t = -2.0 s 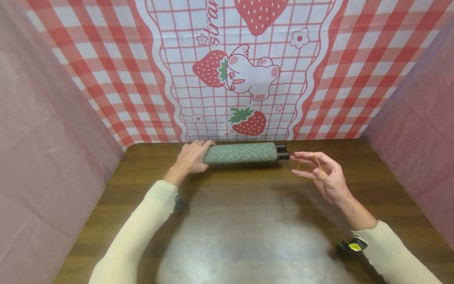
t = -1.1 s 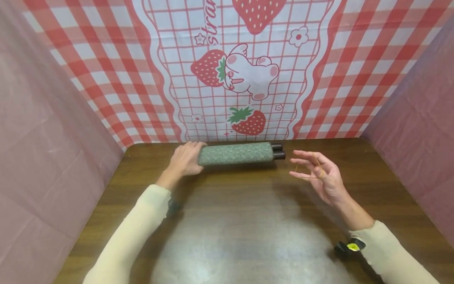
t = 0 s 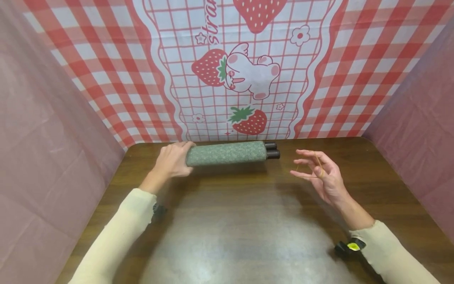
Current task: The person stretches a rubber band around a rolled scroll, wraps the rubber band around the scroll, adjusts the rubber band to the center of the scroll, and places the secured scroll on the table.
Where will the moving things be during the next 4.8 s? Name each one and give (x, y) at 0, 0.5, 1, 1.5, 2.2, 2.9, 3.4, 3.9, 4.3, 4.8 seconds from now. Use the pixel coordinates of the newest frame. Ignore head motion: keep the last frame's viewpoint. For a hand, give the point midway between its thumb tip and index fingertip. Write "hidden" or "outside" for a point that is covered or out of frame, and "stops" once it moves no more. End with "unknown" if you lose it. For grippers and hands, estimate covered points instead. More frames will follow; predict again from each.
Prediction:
green patterned rolled scroll: (223, 154) (219, 154) (216, 155) (215, 156) (214, 157) (216, 162) (219, 163) (224, 164) (229, 165) (234, 165)
yellow rubber band: (314, 167) (316, 166) (317, 166) (313, 170) (305, 175) (304, 174) (300, 172) (297, 171) stops
left hand: (199, 157) (193, 158) (188, 159) (185, 160) (184, 162) (186, 165) (190, 165) (194, 165) (198, 166) (203, 165)
right hand: (313, 160) (312, 161) (312, 162) (305, 167) (300, 175) (298, 175) (296, 174) (293, 173) stops

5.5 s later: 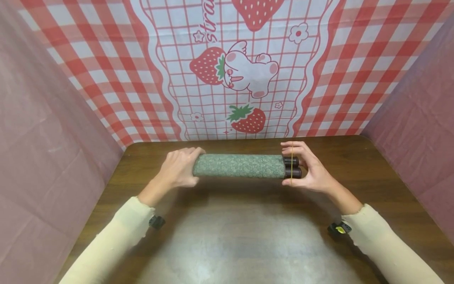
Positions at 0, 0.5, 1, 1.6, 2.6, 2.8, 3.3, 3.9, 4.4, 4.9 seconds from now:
green patterned rolled scroll: (238, 166) (238, 171) (239, 176) (238, 178) (239, 179) (239, 179) (239, 179) (237, 178) stops
yellow rubber band: (292, 167) (291, 166) (290, 165) (288, 163) (291, 158) (291, 157) (293, 156) (299, 156) (296, 154) (295, 156)
right hand: (286, 168) (284, 167) (282, 166) (282, 159) (284, 150) (285, 147) (288, 149) (289, 146) (287, 152) (286, 159)

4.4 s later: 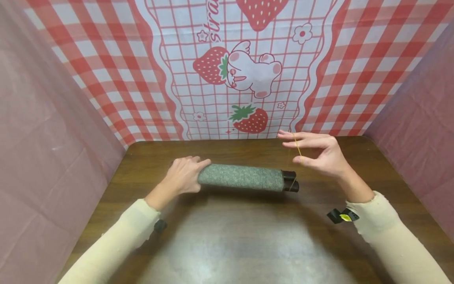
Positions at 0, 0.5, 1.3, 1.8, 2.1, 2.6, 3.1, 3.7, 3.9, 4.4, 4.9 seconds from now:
green patterned rolled scroll: (239, 177) (239, 175) (238, 164) (237, 158) (236, 156) (234, 153) (235, 151) (233, 146) (233, 145) (234, 142) (235, 139)
yellow rubber band: (299, 154) (298, 157) (294, 165) (290, 167) (286, 169) (282, 171) (281, 169) (278, 164) (278, 163) (284, 162) (285, 164)
left hand: (209, 171) (209, 171) (208, 163) (207, 159) (207, 158) (205, 156) (205, 158) (204, 157) (204, 157) (205, 157) (208, 158)
right hand: (290, 152) (289, 160) (287, 173) (284, 178) (282, 182) (280, 189) (278, 188) (276, 189) (276, 188) (282, 182) (287, 172)

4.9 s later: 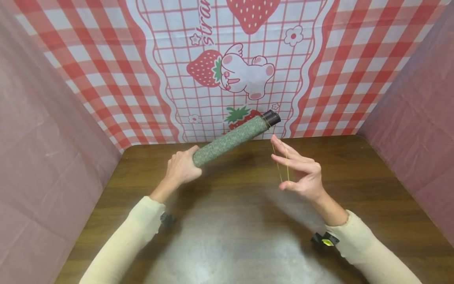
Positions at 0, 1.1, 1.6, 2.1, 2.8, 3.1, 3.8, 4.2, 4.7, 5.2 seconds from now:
green patterned rolled scroll: (231, 140) (232, 136) (232, 134) (234, 133) (233, 130) (232, 130) (234, 136) (234, 138) stops
yellow rubber band: (279, 164) (284, 157) (287, 155) (291, 144) (297, 144) stops
left hand: (203, 160) (209, 160) (211, 161) (213, 161) (210, 158) (209, 157) (206, 157) stops
right hand: (281, 172) (292, 157) (298, 150) (306, 142) (313, 131) (312, 131) (308, 131) (308, 132) (312, 130) (306, 134)

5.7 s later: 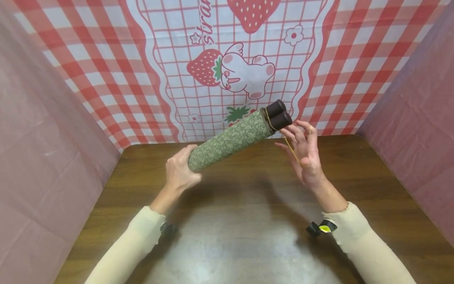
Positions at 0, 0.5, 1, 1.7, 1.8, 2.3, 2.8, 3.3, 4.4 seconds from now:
green patterned rolled scroll: (231, 141) (231, 143) (231, 146) (229, 154) (228, 154) (227, 155) (225, 158) (227, 161) (230, 166)
yellow rubber band: (292, 150) (292, 153) (293, 158) (308, 149) (307, 149) (302, 155) (302, 155) (297, 156) (285, 159)
left hand: (202, 159) (201, 158) (198, 158) (195, 160) (194, 161) (192, 161) (192, 161) (193, 162) (196, 165)
right hand: (304, 140) (303, 141) (302, 144) (304, 149) (303, 149) (296, 151) (295, 151) (289, 155) (278, 162)

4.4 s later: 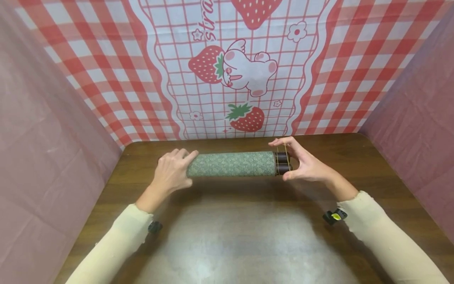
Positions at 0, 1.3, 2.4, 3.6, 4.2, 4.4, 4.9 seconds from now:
yellow rubber band: (287, 157) (286, 159) (289, 168) (288, 166) (285, 168) stops
right hand: (280, 160) (281, 162) (290, 161) (288, 153) (283, 157) (282, 158) (282, 161)

